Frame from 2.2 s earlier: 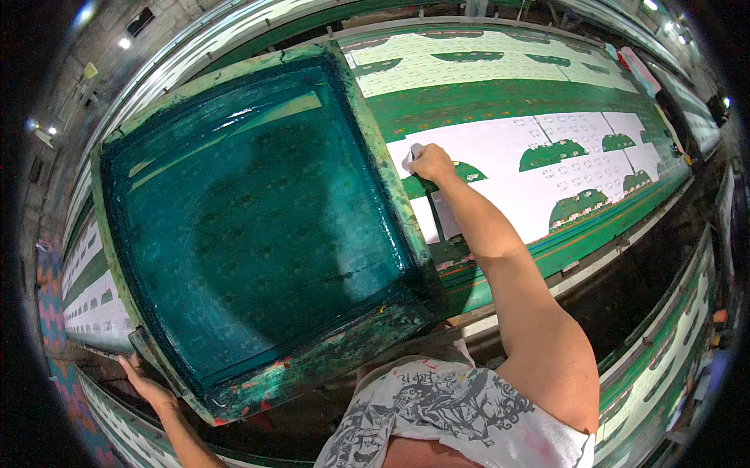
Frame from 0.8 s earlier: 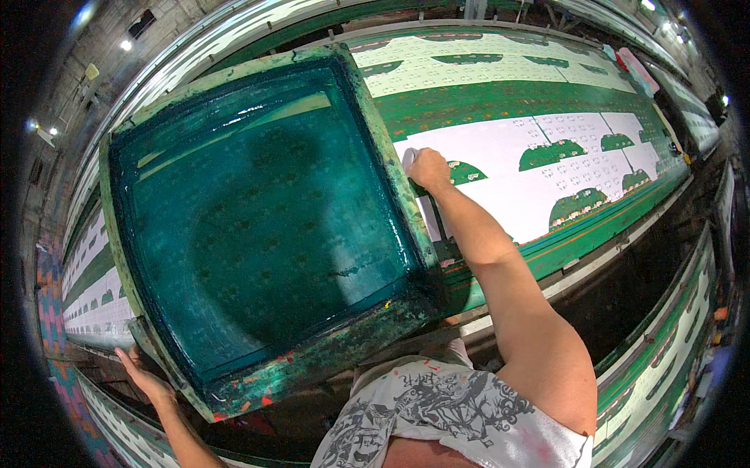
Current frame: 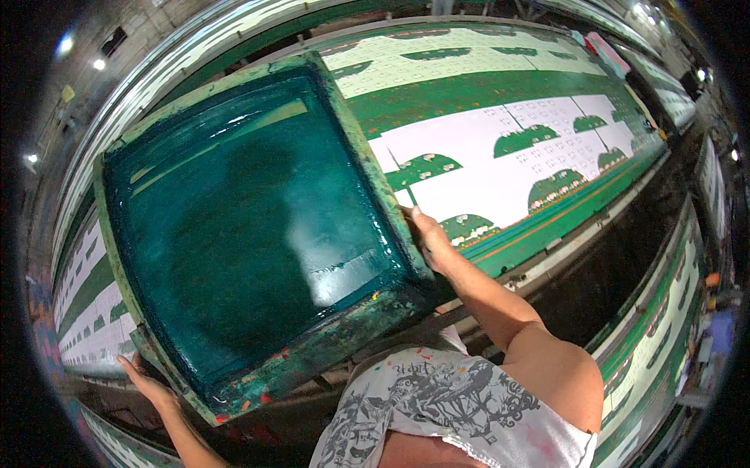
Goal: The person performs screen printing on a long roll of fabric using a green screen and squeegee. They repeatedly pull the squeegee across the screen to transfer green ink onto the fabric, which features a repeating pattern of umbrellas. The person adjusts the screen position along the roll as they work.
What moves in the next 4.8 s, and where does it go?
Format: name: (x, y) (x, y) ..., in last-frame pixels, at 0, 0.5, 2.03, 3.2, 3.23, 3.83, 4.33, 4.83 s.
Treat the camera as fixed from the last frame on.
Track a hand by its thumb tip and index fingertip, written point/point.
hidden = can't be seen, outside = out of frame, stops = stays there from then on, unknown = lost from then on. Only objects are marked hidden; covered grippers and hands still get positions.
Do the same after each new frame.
green screen printing frame: (252, 232) (367, 179) (449, 177) stops
paint-stained squeegee: (322, 351) (322, 351) (489, 253) (466, 202) (464, 195) (420, 116) (429, 126) (470, 206)
left hand: (118, 355)/(139, 341) (191, 265)/(226, 259) (337, 214)/(344, 238) (343, 230)/(335, 233) (342, 231)/(333, 234) (340, 237)/(319, 242) (342, 236)/(323, 239) (338, 222)/(327, 227)
right hand: (414, 203)/(392, 209) (499, 152)/(481, 159) (517, 250)/(504, 239) (483, 209)/(465, 197) (478, 201)/(460, 189) (430, 119)/(415, 116) (439, 129)/(425, 127) (483, 202)/(465, 198)

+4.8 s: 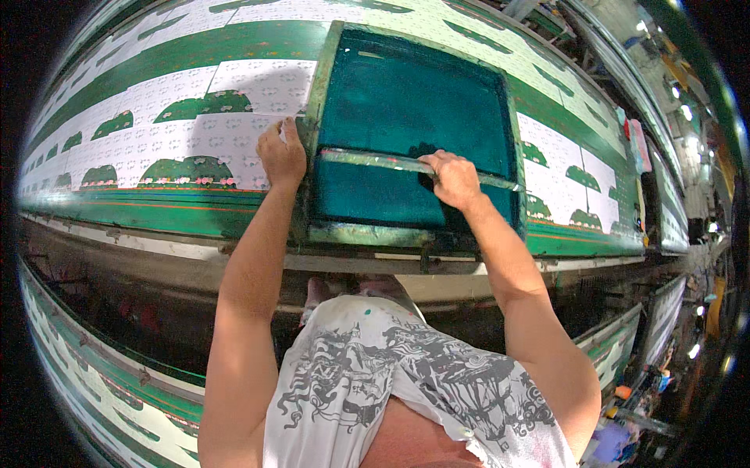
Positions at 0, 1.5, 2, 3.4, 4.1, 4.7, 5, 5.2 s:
green screen printing frame: (415, 135) (428, 138) (423, 143) (581, 181) (588, 190) (581, 188) stops
paint-stained squeegee: (422, 167) (451, 224) (451, 224) (451, 224) (451, 224) (451, 224) (451, 224) (589, 241)
left hand: (290, 120)/(280, 123) (265, 129)/(253, 136) (249, 131)/(248, 145) (526, 150)/(521, 169) (541, 165)/(532, 179) (542, 168)/(534, 183) (536, 169)/(526, 188) (543, 172)/(525, 189)
right hand: (439, 175)/(423, 161) (511, 206)/(516, 186) (516, 206)/(514, 198) (623, 214)/(616, 206) (628, 223)/(620, 214) (621, 218)/(615, 210) (598, 248)/(600, 239) (593, 249)/(594, 241)

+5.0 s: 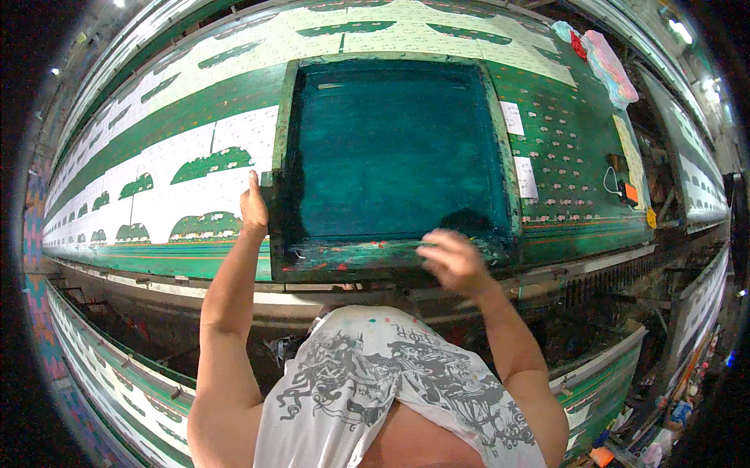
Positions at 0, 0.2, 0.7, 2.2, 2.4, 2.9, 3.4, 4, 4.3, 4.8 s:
green screen printing frame: (396, 161) (380, 163) (380, 163) (380, 163) (380, 163) (380, 163) (380, 163) (380, 163) (380, 163) (369, 163)
paint-stained squeegee: (398, 254) (394, 253) (392, 241) (377, 92) (373, 77) (364, 95) (326, 230) (329, 316) (329, 380) (329, 380)
left hand: (251, 172)/(269, 194) (254, 172)/(269, 196) (261, 169)/(274, 182) (245, 191)/(229, 193) (242, 194)/(227, 195) (239, 189)/(226, 189) (228, 185)/(231, 184) (232, 173)/(243, 189) (228, 175)/(234, 196) (223, 182)/(225, 209)
right hand: (433, 263)/(429, 246) (416, 267)/(404, 252) (413, 247)/(402, 235) (394, 105)/(381, 98) (390, 92)/(378, 86) (386, 113)/(375, 106) (389, 223)/(376, 209) (361, 275)/(364, 246) (449, 235)/(453, 214) (510, 225)/(495, 209)

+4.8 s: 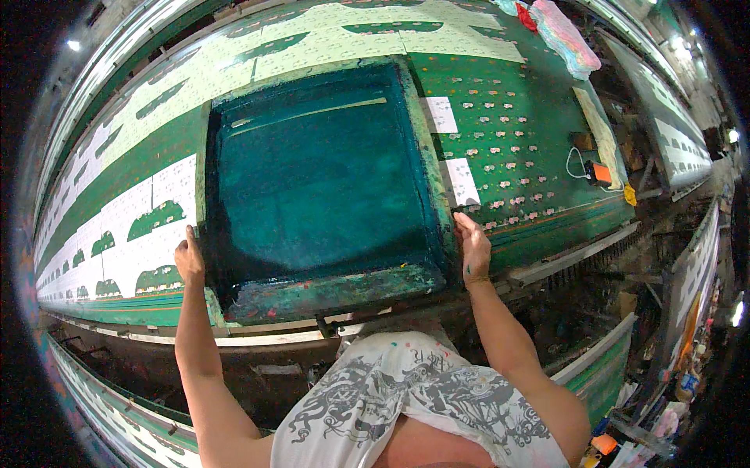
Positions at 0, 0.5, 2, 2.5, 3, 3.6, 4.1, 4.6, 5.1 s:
green screen printing frame: (321, 187) (317, 191) (214, 285) (194, 245) (140, 299) (129, 362) (198, 458) outside outside
left hand: (188, 225)/(195, 250) (160, 230)/(183, 244) (126, 400)/(146, 387) (157, 420)/(182, 399) outside/(206, 456) outside outside outside outside
right hand: (477, 229)/(460, 213) (493, 228)/(466, 195) (364, 241)/(327, 216) outside unknown

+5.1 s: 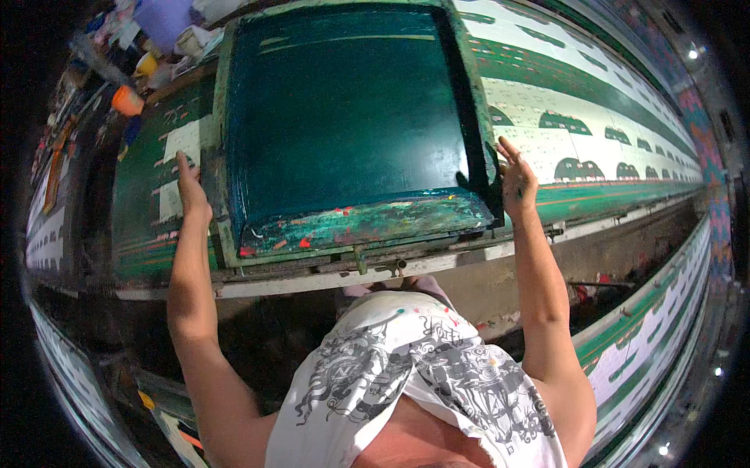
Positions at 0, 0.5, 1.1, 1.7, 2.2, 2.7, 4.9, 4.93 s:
green screen printing frame: (352, 129) (354, 133) (359, 126) (373, 119) stops
paint-stained squeegee: (366, 225) (366, 225) (366, 225) (376, 213) (397, 182) (404, 208) (375, 81) (375, 85)
left hand: (178, 154)/(205, 161) (190, 152)/(221, 158) (205, 143)/(216, 158) (237, 137)/(239, 149) (249, 122)/(248, 116) (251, 120)/(250, 111) (253, 113)/(253, 102) (253, 112)/(254, 101)
right hand: (521, 154)/(500, 138) (516, 152)/(498, 138) (478, 162)/(481, 142) (399, 213)/(384, 193) (401, 178)/(387, 165) (407, 206)/(387, 180) (381, 75)/(370, 67) (383, 81)/(371, 73)

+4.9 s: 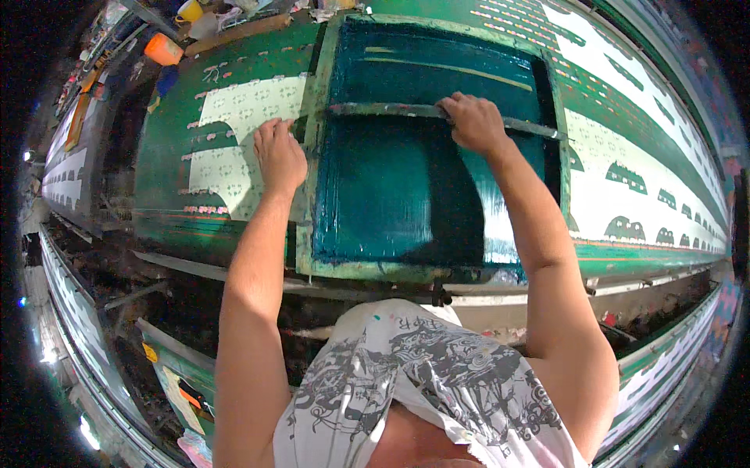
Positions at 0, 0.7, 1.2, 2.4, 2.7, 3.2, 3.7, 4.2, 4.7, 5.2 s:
green screen printing frame: (436, 152) (436, 152) (436, 152) (461, 145) (483, 152) (604, 170) (641, 193) (647, 195) (640, 195) (646, 200)
paint-stained squeegee: (445, 113) (441, 240) (449, 255) (449, 255) (449, 255) (449, 255) (449, 255) (449, 255) (449, 255) (641, 241)
left hand: (290, 135)/(291, 120) (293, 121)/(293, 108) (276, 123)/(271, 126) (261, 136)/(264, 153) (249, 126)/(246, 142) (443, 82)/(424, 97) (584, 153)/(564, 152) (597, 166)/(587, 171) (592, 166)/(575, 181) (609, 169)/(588, 171)
right hand: (457, 122)/(444, 106) (432, 255)/(436, 232) (521, 242)/(527, 222) (589, 206)/(575, 183) (606, 193)/(595, 168) (667, 199)/(656, 182) (680, 220)/(672, 206) (682, 224)/(674, 211) (645, 270)/(646, 259) (648, 247)/(643, 238)

